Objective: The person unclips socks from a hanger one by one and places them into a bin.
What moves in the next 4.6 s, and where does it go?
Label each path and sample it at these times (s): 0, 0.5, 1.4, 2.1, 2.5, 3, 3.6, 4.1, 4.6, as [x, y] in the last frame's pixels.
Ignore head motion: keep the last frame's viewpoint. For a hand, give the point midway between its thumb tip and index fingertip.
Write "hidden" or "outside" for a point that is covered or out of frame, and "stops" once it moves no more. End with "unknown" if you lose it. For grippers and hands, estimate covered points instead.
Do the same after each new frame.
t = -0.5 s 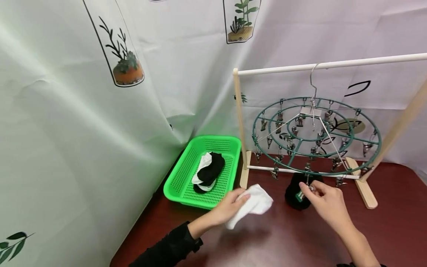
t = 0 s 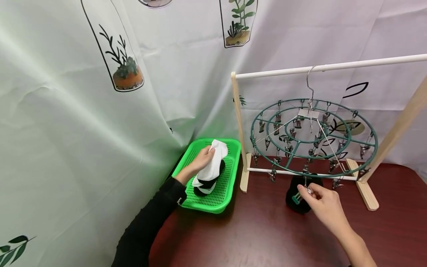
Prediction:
white sock: [213, 159] [213, 166] [211, 165] [213, 166] [213, 162] [208, 169] stops
left hand: [217, 150] [210, 163] [208, 166] [205, 171] [220, 166] [285, 196] [305, 197] [290, 197] [296, 198]
right hand: [309, 194] [309, 194] [308, 195] [319, 195] [318, 169] [310, 169] [315, 168] [323, 177] [320, 179]

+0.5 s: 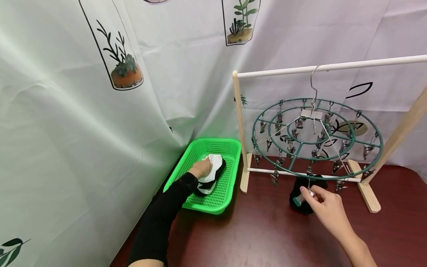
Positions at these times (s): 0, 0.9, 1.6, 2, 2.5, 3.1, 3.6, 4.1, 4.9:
black sock: [302, 195] [302, 195] [302, 195] [302, 195] [302, 195] [304, 206] [305, 200] [302, 202] [302, 203]
left hand: [210, 163] [208, 166] [205, 171] [220, 166] [286, 198] [307, 199] [292, 199] [298, 199] [296, 201]
right hand: [312, 196] [311, 197] [322, 197] [321, 171] [312, 171] [318, 170] [326, 179] stops

